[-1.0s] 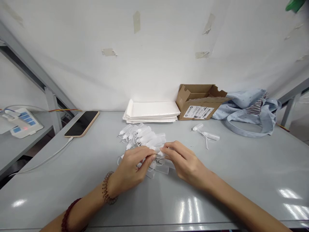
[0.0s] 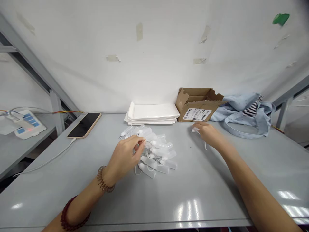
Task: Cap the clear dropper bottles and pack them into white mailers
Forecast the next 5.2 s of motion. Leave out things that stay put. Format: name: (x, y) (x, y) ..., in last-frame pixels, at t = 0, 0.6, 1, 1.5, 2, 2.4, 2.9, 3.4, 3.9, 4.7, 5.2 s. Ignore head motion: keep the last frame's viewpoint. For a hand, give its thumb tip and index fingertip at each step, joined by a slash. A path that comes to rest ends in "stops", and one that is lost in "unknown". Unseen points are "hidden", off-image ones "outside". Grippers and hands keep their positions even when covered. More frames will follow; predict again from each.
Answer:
clear dropper bottle: (196, 130) (191, 125) (173, 139) (171, 149) (170, 151) (170, 151) (170, 151) (169, 153) (167, 154) (169, 152) (166, 153)
left hand: (144, 143)/(147, 145) (144, 143)/(148, 141) (156, 156)/(159, 153) (151, 149)/(154, 150) (152, 152)/(157, 153) (152, 152)/(158, 153) (152, 153)/(158, 153) (153, 156)/(160, 156) (153, 158)/(160, 158) (153, 154)/(158, 154) (153, 157)/(158, 159)
right hand: (200, 129)/(192, 128) (190, 127)/(185, 122) (174, 144)/(172, 135) (171, 152)/(163, 145) (169, 155)/(161, 148) (169, 156)/(161, 149) (169, 156)/(161, 149) (169, 157)/(160, 151) (169, 160)/(158, 155) (170, 156)/(160, 150) (169, 158)/(158, 153)

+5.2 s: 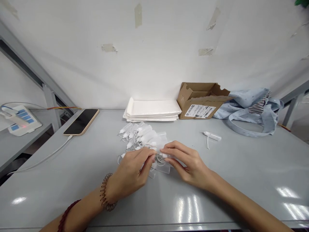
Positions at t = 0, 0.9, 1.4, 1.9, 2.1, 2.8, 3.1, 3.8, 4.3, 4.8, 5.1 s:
clear dropper bottle: (168, 155) (144, 132) hidden hidden hidden hidden hidden hidden hidden hidden hidden
clear dropper bottle: (213, 137) (210, 134) (194, 128) (178, 140) (177, 142) (169, 152) (168, 152) (169, 151) (168, 152) (168, 153) (167, 155)
left hand: (153, 157)/(158, 159) (139, 140)/(140, 135) (144, 143)/(147, 139) (157, 158)/(160, 155) (155, 154)/(157, 157) (153, 157)/(156, 157) (153, 157)/(156, 157) (154, 157)/(157, 157) (154, 158)/(157, 157) (156, 160)/(158, 163) (156, 162)/(158, 164)
right hand: (170, 158)/(158, 153) (219, 137)/(213, 135) (192, 132)/(192, 128) (175, 145)/(181, 137) (174, 146)/(178, 139) (172, 155)/(165, 150) (172, 154)/(164, 151) (176, 152)/(165, 149) (178, 152)/(165, 151) (180, 154)/(167, 154) (177, 157)/(165, 158)

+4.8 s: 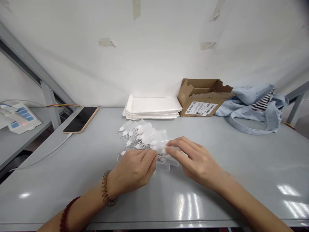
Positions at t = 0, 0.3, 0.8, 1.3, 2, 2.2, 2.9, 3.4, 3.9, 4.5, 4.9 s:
clear dropper bottle: (168, 151) (167, 153) (168, 154) (166, 146) (152, 128) (151, 128) hidden hidden hidden hidden hidden
white bubble mailer: (153, 104) (153, 104) (153, 104) (153, 104) (153, 104) (153, 104) (151, 104) (153, 103) (158, 117) (175, 135) (174, 146)
left hand: (155, 158)/(158, 161) (156, 160)/(158, 162) (156, 162)/(161, 164) (151, 151)/(154, 149) (141, 138)/(142, 140) (137, 135)/(138, 136) (129, 128)/(132, 130) (131, 128)/(133, 131) (122, 118)/(131, 125) (147, 149)/(149, 141) (150, 151)/(145, 156)
right hand: (180, 152)/(167, 152) (178, 155)/(165, 156) (175, 157)/(164, 160) (178, 151)/(168, 147) (179, 140)/(175, 133) (178, 140)/(173, 133) (157, 111)/(156, 103) (157, 116)/(155, 110) (175, 130)/(165, 123) (175, 149)/(167, 132) (174, 153)/(169, 129)

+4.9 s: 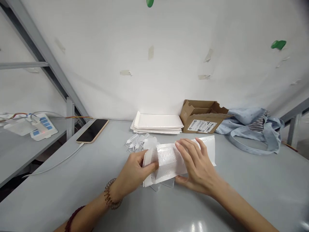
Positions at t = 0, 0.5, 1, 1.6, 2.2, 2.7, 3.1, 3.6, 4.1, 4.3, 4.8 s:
white bubble mailer: (179, 159) (198, 140) (195, 148) (193, 153) (187, 159) (189, 157) (189, 157) (189, 157) (186, 158) (187, 162) (187, 159)
clear dropper bottle: hidden (167, 164) (167, 165) (167, 154) hidden hidden hidden hidden hidden hidden hidden
clear dropper bottle: hidden hidden hidden hidden hidden (152, 148) (152, 148) (152, 143) (158, 156) (161, 167) hidden
left hand: (156, 165)/(151, 169) (149, 148)/(150, 146) (154, 158)/(155, 162) (153, 155)/(158, 156) (149, 151)/(155, 147) (147, 150)/(148, 146) (147, 150)/(149, 147) (144, 144)/(146, 144) (151, 154)/(153, 157) (154, 164)/(155, 168) (153, 153)/(157, 153)
right hand: (178, 168)/(174, 144) (200, 149)/(194, 135) (198, 156)/(187, 142) (196, 161)/(183, 145) (193, 166)/(178, 150) (194, 165)/(180, 148) (194, 165)/(180, 148) (194, 164)/(180, 148) (192, 165)/(178, 149) (190, 169)/(175, 153) (191, 167)/(176, 151)

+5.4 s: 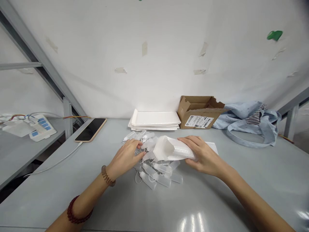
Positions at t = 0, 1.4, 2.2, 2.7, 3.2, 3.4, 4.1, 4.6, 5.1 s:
white bubble mailer: (183, 149) (181, 157) (182, 158) (185, 156) (192, 159) (218, 149) (203, 139) (207, 137) (207, 137)
clear dropper bottle: (149, 146) (159, 158) hidden hidden hidden hidden hidden hidden hidden
left hand: (143, 151)/(143, 147) (158, 155)/(160, 158) (157, 153)/(150, 166) (161, 165)/(170, 157) (162, 166)/(172, 162) (161, 160)/(165, 154) (150, 154)/(156, 146) (148, 152)/(154, 145) (141, 145)/(146, 139)
right hand: (189, 157)/(177, 142) (184, 165)/(170, 148) (177, 168)/(167, 147) (180, 163)/(169, 158) (186, 175)/(169, 169) (196, 142)/(183, 144) (186, 135)/(185, 132) (186, 139)/(184, 132) (166, 123)/(164, 125)

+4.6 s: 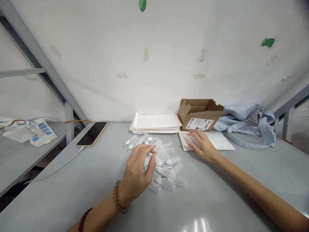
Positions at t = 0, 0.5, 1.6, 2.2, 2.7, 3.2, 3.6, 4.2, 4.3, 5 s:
white bubble mailer: (156, 121) (155, 120) (174, 138) (182, 150) (197, 142) (194, 149) (189, 160) (190, 147) (189, 148) (190, 155)
clear dropper bottle: hidden hidden hidden (166, 173) (168, 173) (157, 149) (163, 160) hidden hidden hidden
clear dropper bottle: hidden hidden hidden hidden hidden hidden hidden (152, 162) (153, 162) (158, 156)
left hand: (152, 156)/(158, 149) (144, 149)/(149, 143) (153, 153)/(154, 143) (154, 150)/(154, 155) (160, 174)/(167, 170) (155, 155)/(155, 151) (159, 163)/(168, 162) (149, 164)/(151, 162) (149, 164)/(152, 163) (154, 159)/(153, 154)
right hand: (188, 142)/(185, 134) (167, 126)/(165, 128) (179, 150)/(171, 139) (189, 152)/(178, 140) (199, 144)/(190, 135) (199, 149)/(186, 140) (191, 161)/(175, 150) (194, 153)/(184, 138) (194, 154)/(183, 140) (196, 157)/(181, 145)

